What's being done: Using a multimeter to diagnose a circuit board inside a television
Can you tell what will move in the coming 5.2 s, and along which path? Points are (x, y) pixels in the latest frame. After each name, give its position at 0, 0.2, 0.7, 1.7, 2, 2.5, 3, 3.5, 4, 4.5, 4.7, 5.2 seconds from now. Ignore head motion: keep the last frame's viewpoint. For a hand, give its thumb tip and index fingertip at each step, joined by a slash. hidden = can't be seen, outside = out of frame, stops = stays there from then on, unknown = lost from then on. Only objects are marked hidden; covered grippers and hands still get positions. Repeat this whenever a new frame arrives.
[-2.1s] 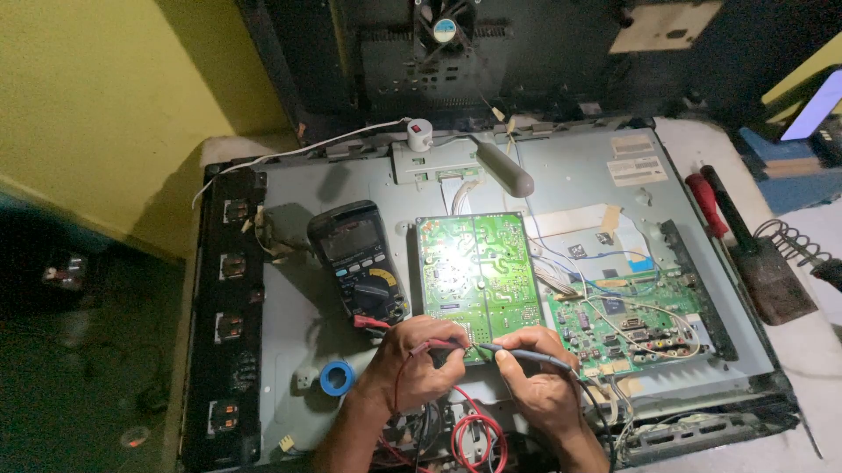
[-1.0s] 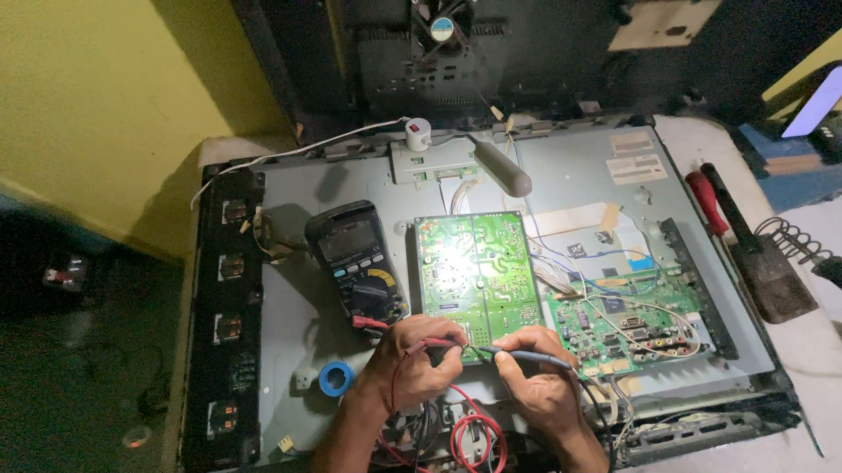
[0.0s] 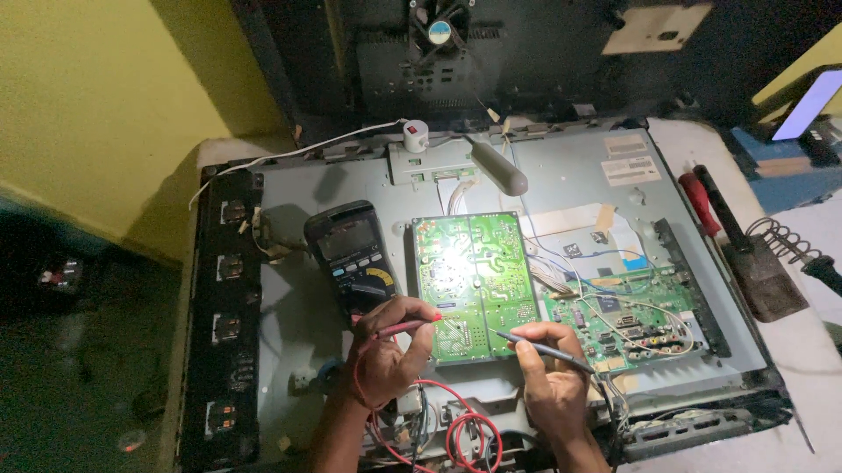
red multimeter probe: (408, 326) (409, 339) (420, 346) (422, 349) (421, 347) (420, 347) (419, 347) (418, 346) (418, 346) (421, 340) stops
black multimeter probe: (543, 349) (550, 355) (534, 366) (510, 358) (509, 359) (502, 357) (504, 359) stops
left hand: (427, 326)/(434, 320) (427, 338)/(434, 333) (437, 348)/(443, 341) (439, 352)/(440, 348) (439, 349)/(441, 348) (436, 350)/(439, 348) (439, 349)/(439, 345) stops
right hand: (524, 344)/(522, 336) (534, 358)/(539, 349) (516, 365)/(519, 358) (491, 359)/(491, 349) (490, 359)/(489, 352) (490, 359)/(489, 352) (490, 358)/(490, 354) (488, 358)/(487, 350) (490, 359)/(490, 352) (488, 365)/(490, 357) (483, 365)/(484, 359) (482, 366)/(484, 361)

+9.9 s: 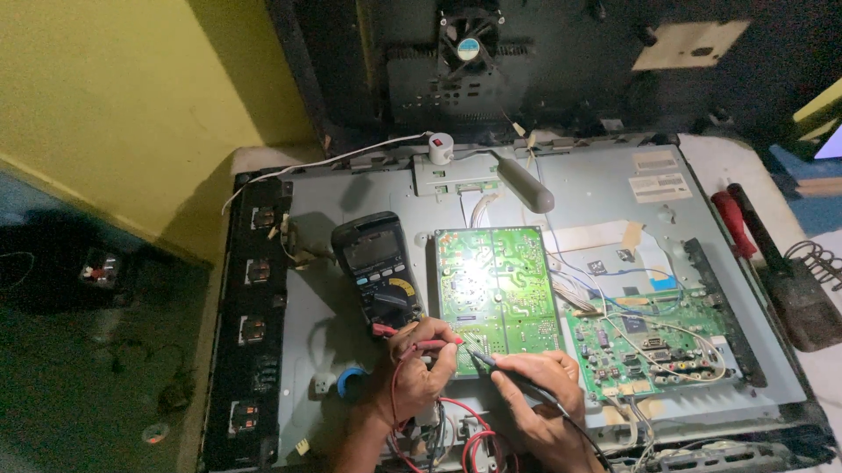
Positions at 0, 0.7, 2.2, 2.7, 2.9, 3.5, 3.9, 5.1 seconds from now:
red multimeter probe: (434, 344) (433, 344) (443, 353) stops
black multimeter probe: (512, 374) (511, 374) (544, 383) (536, 382) (537, 382) (538, 384) (541, 384) (567, 375)
left hand: (452, 345)/(452, 346) (451, 345)/(453, 346) (463, 357)/(462, 355) (468, 368)/(467, 361) (470, 369)/(467, 362) (470, 370)/(466, 361) stops
right hand: (495, 376)/(495, 366) (495, 377)/(494, 363) (529, 384)/(528, 376) (523, 385)/(523, 378) (522, 383)/(522, 379) (522, 384)/(523, 379) (520, 383)/(520, 376) (547, 374)/(546, 365)

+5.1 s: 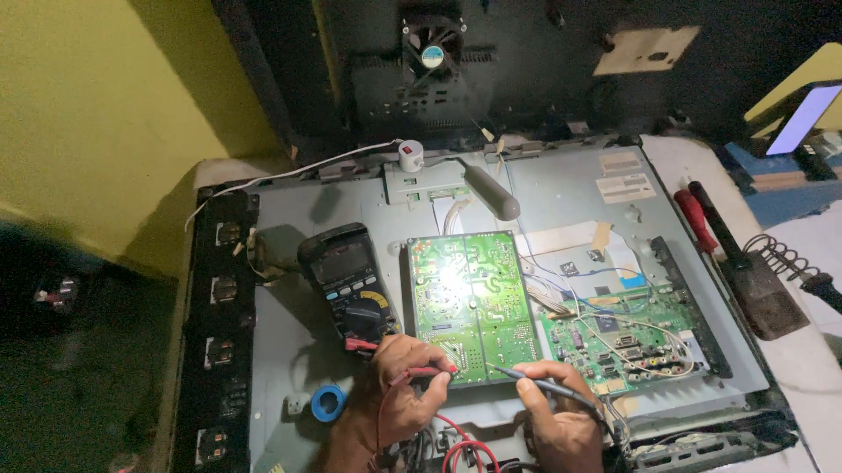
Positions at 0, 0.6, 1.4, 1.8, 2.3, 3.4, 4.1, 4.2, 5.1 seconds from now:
red multimeter probe: (425, 372) (439, 381) (455, 388) (456, 388) (454, 388) (472, 375) stops
left hand: (447, 380)/(444, 369) (461, 385)/(463, 375) (478, 388)/(480, 382) (478, 390)/(481, 381) (478, 389)/(480, 383) (491, 375)/(491, 368) stops
right hand: (525, 383)/(523, 374) (544, 385)/(540, 380) (537, 384)/(536, 381) (538, 384)/(534, 381) (537, 384)/(535, 382) (540, 375)/(538, 373) stops

